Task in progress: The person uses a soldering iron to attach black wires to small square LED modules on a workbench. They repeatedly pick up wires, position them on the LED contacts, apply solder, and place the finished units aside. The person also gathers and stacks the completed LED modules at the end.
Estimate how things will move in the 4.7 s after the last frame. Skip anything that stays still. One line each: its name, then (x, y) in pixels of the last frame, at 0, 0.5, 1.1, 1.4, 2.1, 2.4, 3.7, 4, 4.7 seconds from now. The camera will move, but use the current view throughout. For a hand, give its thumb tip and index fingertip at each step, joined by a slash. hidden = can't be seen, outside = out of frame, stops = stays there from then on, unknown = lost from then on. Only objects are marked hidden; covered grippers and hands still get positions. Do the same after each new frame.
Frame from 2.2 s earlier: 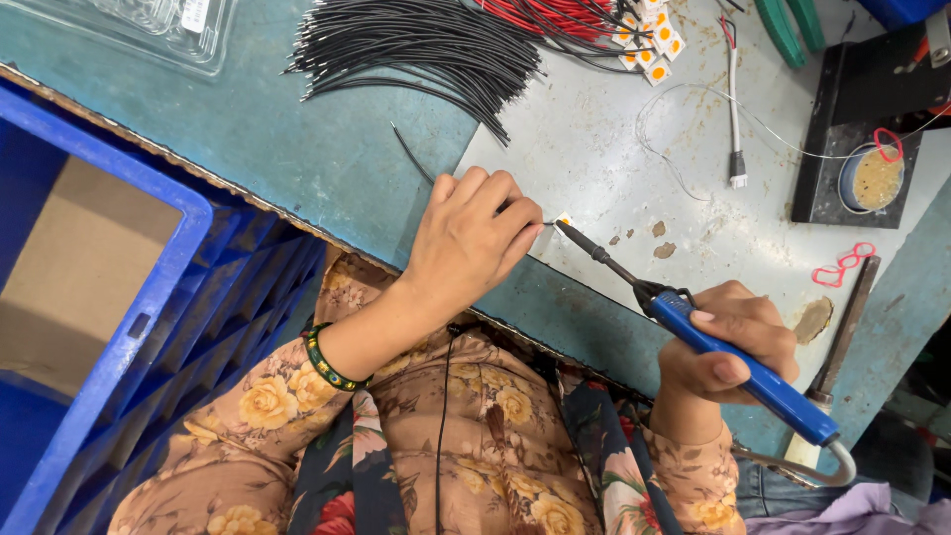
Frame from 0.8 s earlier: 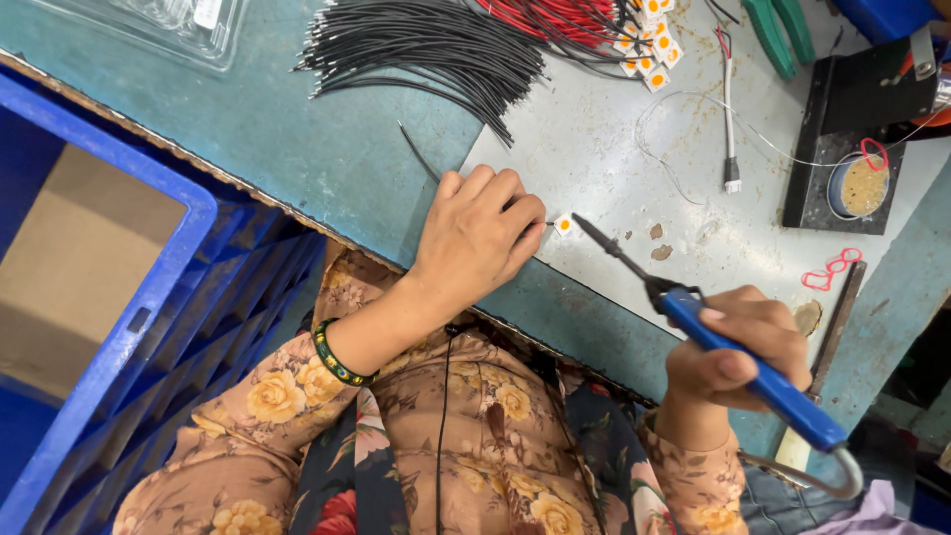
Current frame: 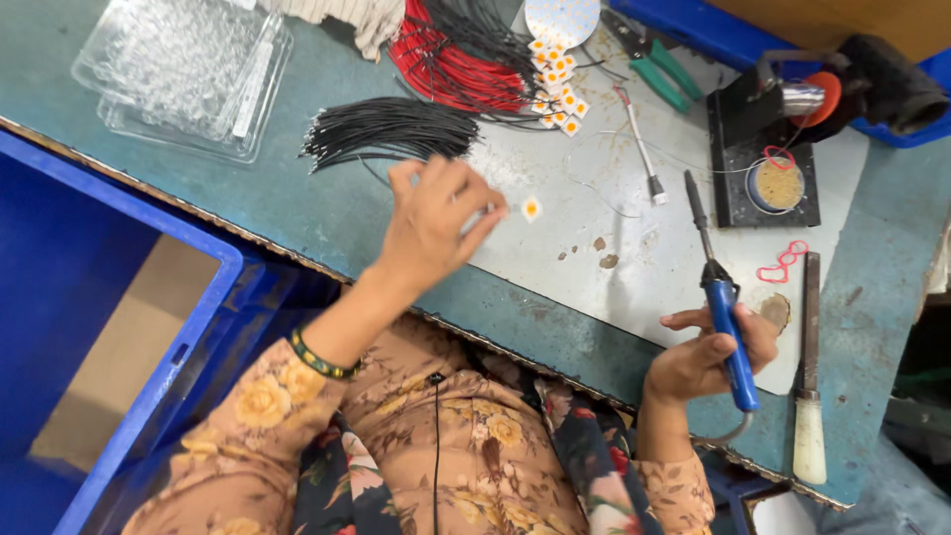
blue-handled soldering iron: (719, 294) (706, 324) (934, 261) (932, 221) (913, 143) (934, 118) stops
left hand: (500, 216)/(496, 207) (542, 104)/(535, 84) (482, 249)/(483, 234) (473, 238)/(472, 225) (470, 253)/(469, 242) (418, 198)/(393, 118) (380, 82)/(375, 70) (384, 75)/(384, 69) (370, 140)/(373, 104)
right hand: (725, 345)/(746, 311) (720, 370)/(723, 330) outside outside (950, 153)/(933, 152) (741, 241)/(739, 232) (586, 305)/(586, 295) (586, 307)/(585, 299) (593, 291)/(594, 283)

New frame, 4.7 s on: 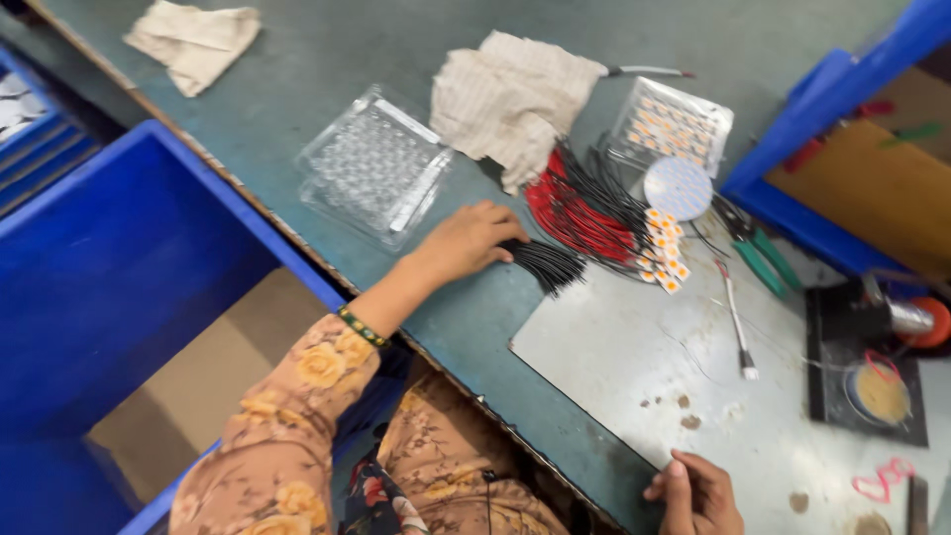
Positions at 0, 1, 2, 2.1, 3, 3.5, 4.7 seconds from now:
bunch of black-wired LED modules: (620, 205) (634, 204) (670, 188) (677, 194) (660, 258) (669, 262) (677, 322)
left hand: (510, 264)/(522, 240) (606, 209)/(642, 179) (648, 176)/(662, 167) (655, 178)/(671, 170) (640, 284)/(646, 241) (642, 272)/(642, 256) (652, 357)/(646, 330)
right hand: (677, 467)/(679, 458) (674, 469)/(675, 458) (679, 458)/(679, 446) (680, 457)/(680, 445) (623, 414)/(616, 406) (620, 416)/(614, 408) (684, 315)/(652, 300)

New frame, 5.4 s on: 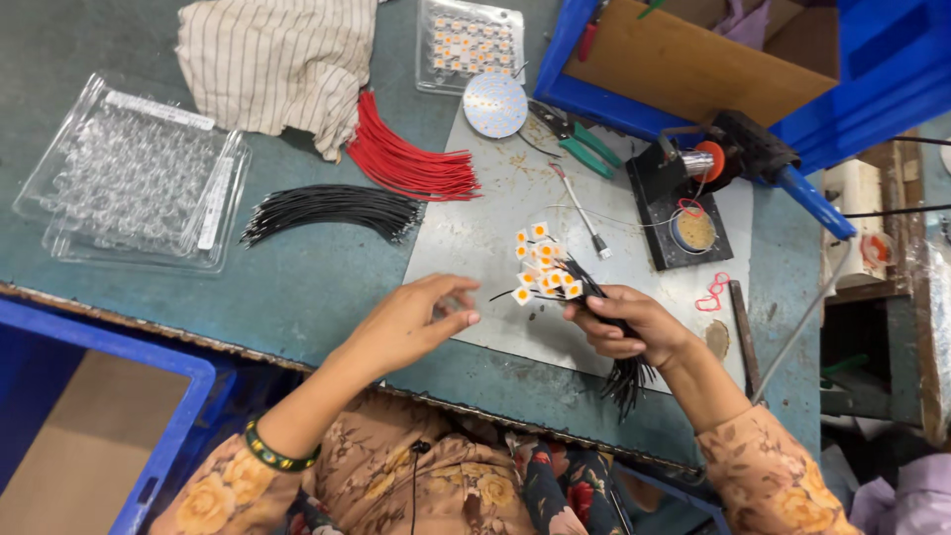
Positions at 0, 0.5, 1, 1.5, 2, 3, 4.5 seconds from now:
bunch of black-wired LED modules: (590, 302) (593, 300) (570, 307) (538, 318) (594, 325) (592, 302) (602, 296)
left hand: (473, 320)/(476, 288) (496, 306)/(495, 304) (490, 293)/(498, 281) (458, 276)/(458, 263) (338, 155)/(349, 149) (479, 283)/(484, 252) (550, 306)/(565, 275)
right hand: (595, 299)/(572, 319) (604, 307)/(582, 322) (576, 318)/(561, 332) (543, 321)/(528, 331) (593, 328)/(575, 338) (586, 323)/(598, 303) (608, 301)/(608, 285)

